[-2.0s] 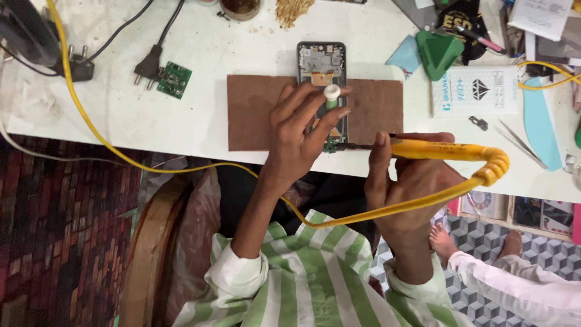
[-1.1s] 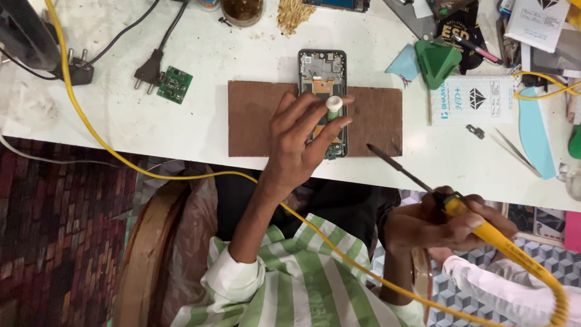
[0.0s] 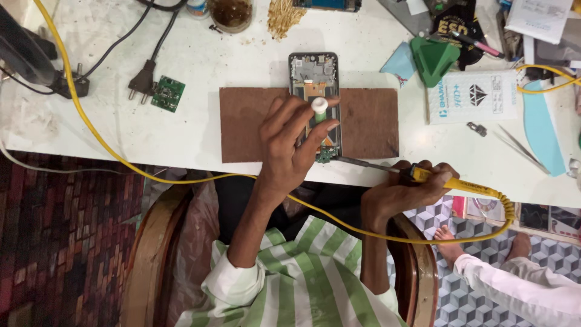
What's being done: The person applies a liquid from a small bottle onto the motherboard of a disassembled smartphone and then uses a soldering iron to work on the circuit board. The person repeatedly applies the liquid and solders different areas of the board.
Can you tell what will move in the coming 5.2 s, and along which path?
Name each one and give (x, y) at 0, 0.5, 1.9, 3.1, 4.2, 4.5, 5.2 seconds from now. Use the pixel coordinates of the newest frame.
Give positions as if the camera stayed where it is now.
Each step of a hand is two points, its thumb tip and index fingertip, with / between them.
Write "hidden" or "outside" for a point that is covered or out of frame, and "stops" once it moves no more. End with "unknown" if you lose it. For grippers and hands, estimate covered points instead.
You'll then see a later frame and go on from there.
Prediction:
yellow soldering iron: (434, 179) (432, 178) (429, 177) (408, 185) (401, 182) (425, 203) (438, 28)
green and white screwdriver: (320, 115) (321, 116) (319, 116) (317, 111) (314, 106) (311, 109) (324, 100)
left hand: (335, 123)/(333, 100) (336, 122)/(333, 100) (333, 123)/(330, 100) (332, 112)/(334, 91) (325, 109)/(328, 88) (324, 111)/(325, 90) (337, 105)/(330, 95)
right hand: (449, 175)/(433, 167) (444, 174)/(432, 167) (410, 161)/(410, 165) (394, 180)/(396, 168) (382, 171)/(395, 168) (413, 189)/(422, 184) (429, 22)/(434, 3)

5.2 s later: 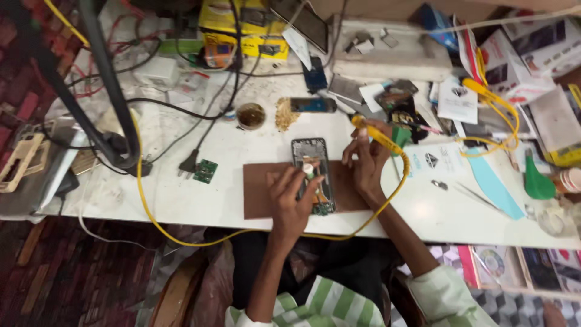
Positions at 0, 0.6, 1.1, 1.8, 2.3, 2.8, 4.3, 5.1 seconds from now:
yellow soldering iron: (372, 133) (322, 117) (303, 128) (352, 134) (420, 228) (423, 219) (398, 218) (397, 221)
green and white screwdriver: (310, 177) (308, 177) (310, 179) (300, 182) (295, 187) (299, 187) (299, 190) (297, 193)
left hand: (320, 180)/(314, 174) (318, 179)/(313, 169) (321, 180)/(317, 167) (309, 185)/(308, 174) (305, 188)/(304, 177) (307, 190)/(305, 175) (305, 192)/(309, 179) (301, 192)/(304, 181)
right hand: (365, 130)/(366, 121) (322, 119)/(315, 111) (296, 131)/(287, 121) (350, 140)/(346, 124) (413, 224)/(420, 216) (434, 222)/(414, 219) (404, 216)/(391, 216) (404, 217)/(391, 218)

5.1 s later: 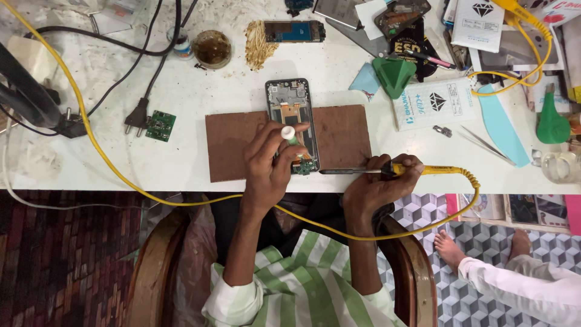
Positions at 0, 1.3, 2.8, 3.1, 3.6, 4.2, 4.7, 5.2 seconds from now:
yellow soldering iron: (410, 169) (409, 174) (402, 188) (390, 192) (385, 168) (385, 203) (443, 227) (413, 187)
left hand: (298, 141)/(303, 127) (312, 147)/(311, 123) (313, 147)/(305, 121) (311, 147)/(306, 122) (310, 142)/(303, 119) stops
right hand: (420, 165)/(404, 165) (422, 172)/(405, 170) (388, 171)/(385, 176) (371, 171)/(374, 175) (357, 156)/(361, 160) (362, 173)/(375, 190) (452, 211)/(439, 204) (421, 174)/(412, 175)

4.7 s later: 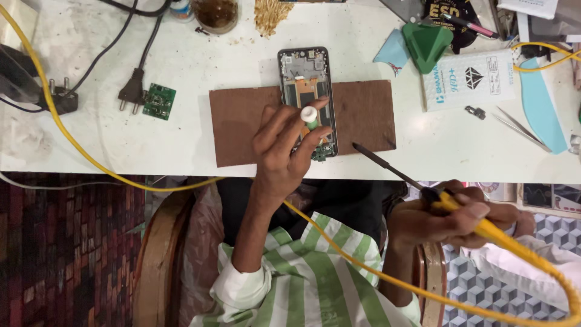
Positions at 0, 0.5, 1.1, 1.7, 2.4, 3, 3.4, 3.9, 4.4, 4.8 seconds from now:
yellow soldering iron: (472, 220) (439, 172) (434, 170) (432, 172) (432, 172) (431, 173) (441, 173) (438, 190) (435, 177) (440, 182)
right hand: (485, 204)/(470, 194) (451, 159)/(439, 159) (448, 157)/(438, 156) (445, 159)/(434, 161) (444, 159)/(435, 161) (439, 158)/(432, 162) (444, 155)/(426, 168) (422, 163)/(418, 182) (409, 158)/(412, 163) (422, 172)/(414, 167)

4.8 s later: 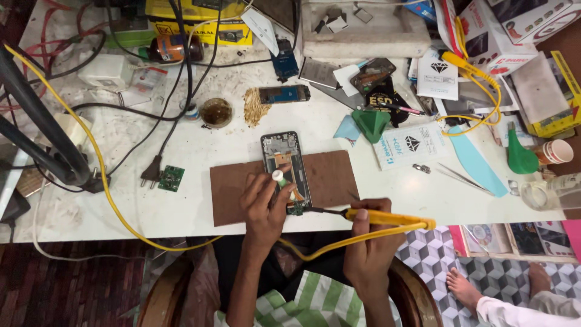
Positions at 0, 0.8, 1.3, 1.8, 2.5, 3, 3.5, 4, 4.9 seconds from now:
yellow soldering iron: (375, 217) (376, 210) (379, 225) (407, 226) (402, 228) (450, 237) (546, 277) (516, 221) (413, 194)
right hand: (360, 210)/(357, 208) (350, 202)/(378, 201) (358, 206)/(386, 218) (411, 212)/(398, 223) (403, 226)/(397, 225) (444, 230)/(459, 225) (522, 227)/(507, 229) (493, 205)/(480, 198) (411, 200)/(413, 180)

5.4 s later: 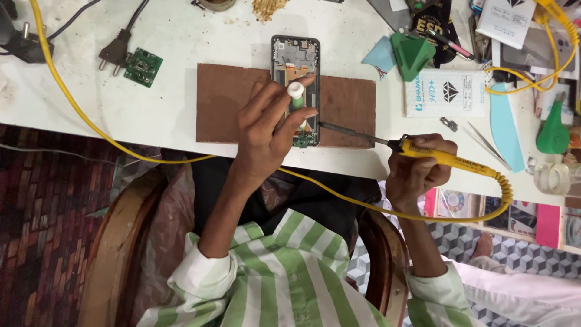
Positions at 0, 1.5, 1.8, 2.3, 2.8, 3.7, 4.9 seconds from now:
yellow soldering iron: (430, 155) (416, 154) (416, 153) (419, 154) (418, 154) (417, 151) (428, 148)
left hand: (314, 109)/(310, 78) (316, 115)/(307, 78) (318, 113)/(307, 77) (317, 115)/(305, 78) (317, 117)/(306, 81) (317, 118)/(305, 80) (306, 101)/(303, 69)
right hand: (431, 161)/(422, 148) (420, 157)/(409, 147) (419, 156)/(408, 145) (417, 158)/(409, 147) (420, 156)/(409, 146) (418, 152)/(407, 143) (434, 153)/(419, 142)

